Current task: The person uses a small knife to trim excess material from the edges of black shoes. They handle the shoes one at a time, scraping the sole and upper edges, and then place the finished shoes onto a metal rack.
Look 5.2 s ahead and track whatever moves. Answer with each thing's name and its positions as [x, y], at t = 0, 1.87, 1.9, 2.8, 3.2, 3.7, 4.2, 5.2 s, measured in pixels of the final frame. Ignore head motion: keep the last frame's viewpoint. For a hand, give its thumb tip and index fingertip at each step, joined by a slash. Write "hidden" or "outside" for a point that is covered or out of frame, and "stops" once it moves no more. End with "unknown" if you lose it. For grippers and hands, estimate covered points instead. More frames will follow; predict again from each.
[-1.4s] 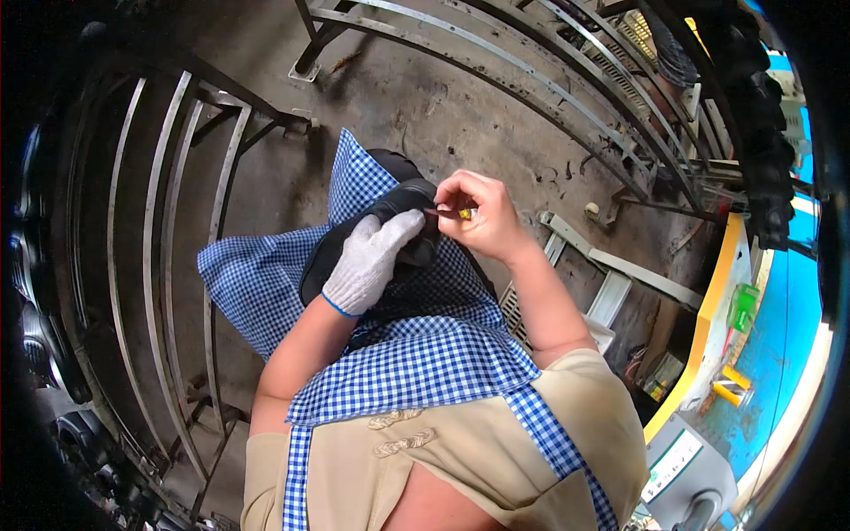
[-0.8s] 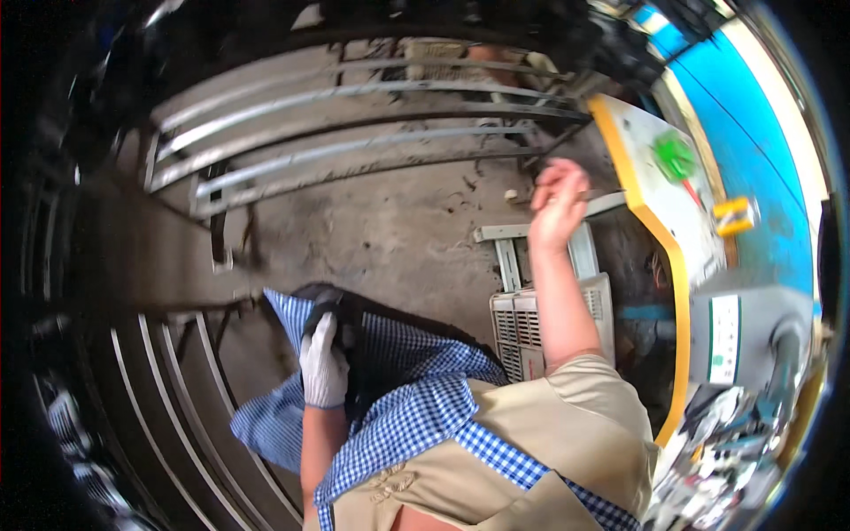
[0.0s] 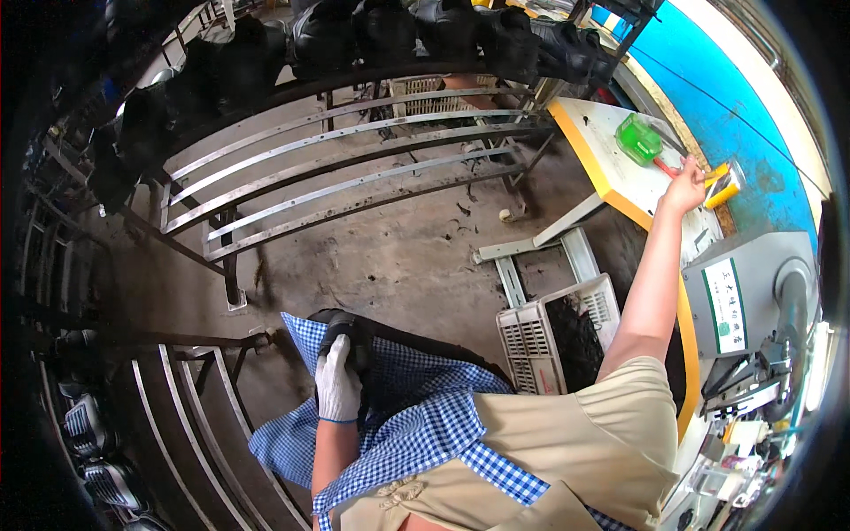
black leather shoe: [345, 352] [341, 371] [340, 364] [302, 390] [299, 403] [301, 410] [287, 421] [250, 430]
small trimming knife: hidden [704, 169] [704, 163] [341, 385] [339, 383] [317, 354] [328, 407] [268, 396]
left hand: [341, 338]/[348, 325] [328, 364]/[330, 347] [328, 365]/[330, 349] [308, 396]/[312, 374] [305, 403]/[310, 380] [303, 406]/[307, 384] [331, 418]/[315, 402] [268, 411]/[258, 400]
right hand: [690, 156]/[683, 157] [675, 141]/[673, 135] [691, 135]/[689, 129] [345, 359]/[305, 369] [336, 367]/[310, 370] [319, 374]/[306, 372] [323, 385]/[304, 383] [299, 401]/[265, 394]

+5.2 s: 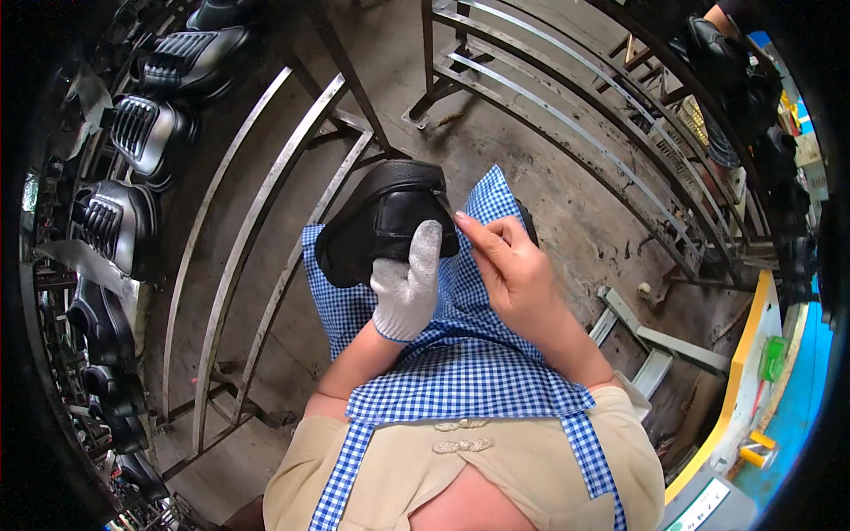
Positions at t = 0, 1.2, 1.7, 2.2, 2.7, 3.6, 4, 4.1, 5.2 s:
black leather shoe: [385, 223] [370, 225] [372, 227] [410, 236] [422, 220] [416, 311] [426, 319] [426, 320] [446, 319]
small trimming knife: [456, 219] [444, 209] [440, 207] [495, 199] [489, 230] [476, 300] [478, 305] [478, 305] [507, 271]
left hand: [431, 229]/[429, 209] [436, 227]/[435, 211] [435, 231]/[429, 212] [452, 266]/[458, 246] [340, 220]/[325, 198] [463, 293]/[465, 238] [474, 304]/[479, 254] [476, 304]/[481, 254] [488, 302]/[490, 262]
right hand: [473, 253]/[461, 215] [467, 252]/[451, 214] [461, 249]/[446, 214] [481, 218]/[467, 190] [521, 258]/[473, 243] [504, 278]/[507, 271] [511, 295]/[507, 277] [512, 295]/[508, 277] [517, 284]/[513, 271]

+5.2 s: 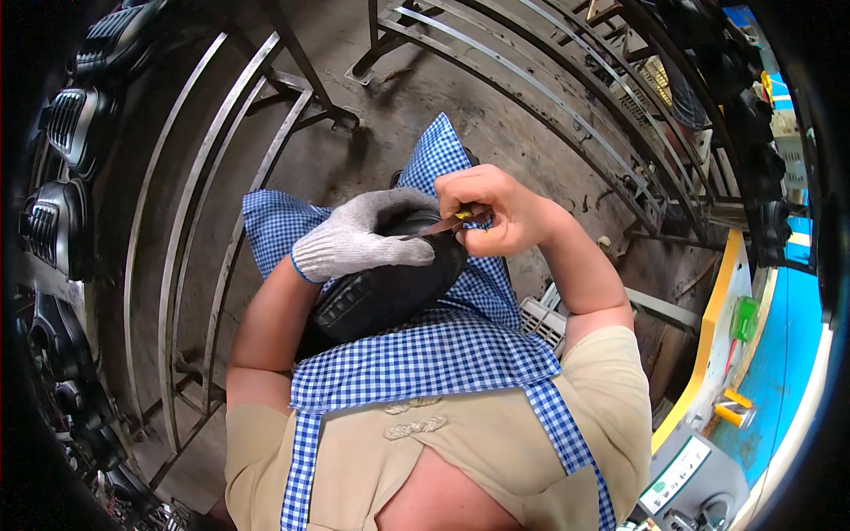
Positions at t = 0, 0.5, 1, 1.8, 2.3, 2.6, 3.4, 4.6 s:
black leather shoe: [388, 279] [379, 279] [376, 286] [389, 282] [391, 283] [391, 283] [295, 209] [64, 301]
black leather shoe: [64, 342] [64, 342] [64, 342] [64, 342] [64, 342] [64, 342] hidden [66, 365]
small trimming knife: [452, 222] [453, 257] [443, 267] [463, 266] [469, 247] [469, 242] hidden hidden
left hand: [432, 257]/[434, 214] [431, 256]/[431, 213] [437, 260]/[431, 216] [436, 263]/[433, 220] [439, 261]/[436, 225] [439, 262]/[436, 226] [201, 160]/[241, 131] [66, 358]/[60, 362]
right hand: [464, 236]/[458, 222] [475, 246]/[454, 225] [466, 257]/[462, 234] [460, 255]/[471, 236] [474, 249]/[474, 233] [474, 248]/[473, 234] [422, 257]/[411, 197] [121, 305]/[99, 254]

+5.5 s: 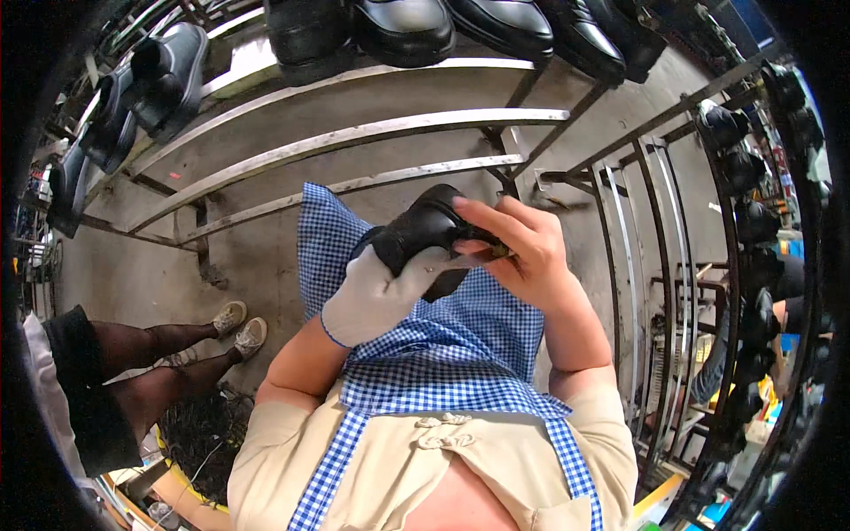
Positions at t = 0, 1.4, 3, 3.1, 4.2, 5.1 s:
black leather shoe: [418, 239] [476, 203] [539, 278] [543, 283] [588, 320] [585, 326]
left hand: [435, 256]/[446, 228] [462, 220]/[463, 209] [547, 195]/[552, 184] [552, 204]/[559, 191] [593, 274]/[605, 252] [606, 304]/[604, 284]
right hand: [466, 252]/[461, 199] [527, 247]/[545, 213] outside outside outside [684, 401]/[675, 401]

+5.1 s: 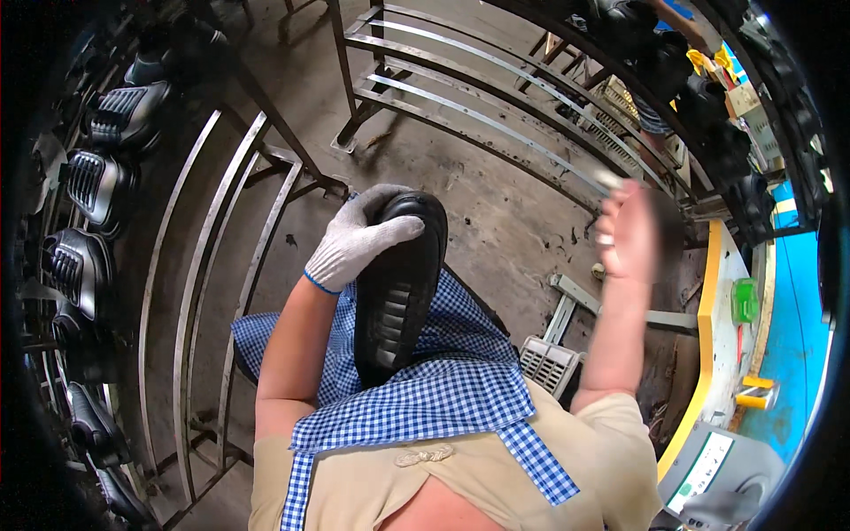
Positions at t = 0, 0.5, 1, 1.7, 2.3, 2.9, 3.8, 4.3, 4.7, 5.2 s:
black leather shoe: [398, 285] [384, 287] [375, 286] [370, 296] [370, 301] [389, 298] [379, 295] [361, 297] [350, 300] [334, 306]
small trimming knife: hidden [475, 185] [434, 234] [761, 262] [704, 221] [628, 182] [749, 247] [757, 284] [760, 306] [366, 222]
left hand: [417, 226]/[411, 201] [398, 226]/[388, 203] [388, 230]/[373, 207] [374, 237]/[372, 210] [371, 246]/[370, 215] [408, 236]/[400, 207] [394, 232]/[392, 205] [353, 236]/[355, 211] [335, 241]/[335, 213] [328, 254]/[307, 222]
right hand: [635, 184]/[626, 192] [496, 177]/[490, 181] [445, 262]/[447, 244] [765, 265]/[761, 260] [766, 310]/[761, 319] [658, 187]/[647, 185] [758, 252]/[755, 247] [774, 324]/[768, 325] [760, 285]/[760, 290] [410, 247]/[366, 225]

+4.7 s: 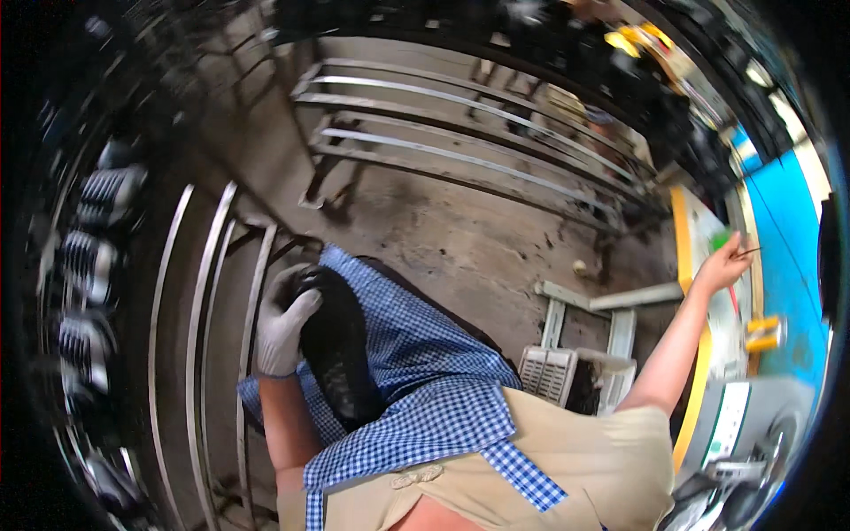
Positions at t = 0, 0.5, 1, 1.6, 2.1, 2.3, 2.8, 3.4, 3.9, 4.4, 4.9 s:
black leather shoe: [339, 345] [324, 352] stops
small trimming knife: [738, 250] [336, 272] [323, 288] [320, 284] [313, 290] [314, 291] [318, 293] [314, 288] [317, 293] stops
left hand: [314, 295]/[309, 269] [309, 307]/[285, 282] [314, 309]/[287, 285] [309, 309]/[284, 287] stops
right hand: [733, 231]/[735, 235] [379, 286]/[335, 275] [380, 287]/[328, 282] [370, 294]/[318, 280] [345, 303]/[311, 284] [344, 307]/[312, 285] [371, 296]/[319, 288] [354, 300]/[313, 283] [338, 303]/[313, 284] [334, 305]/[313, 285] [332, 307]/[314, 286]

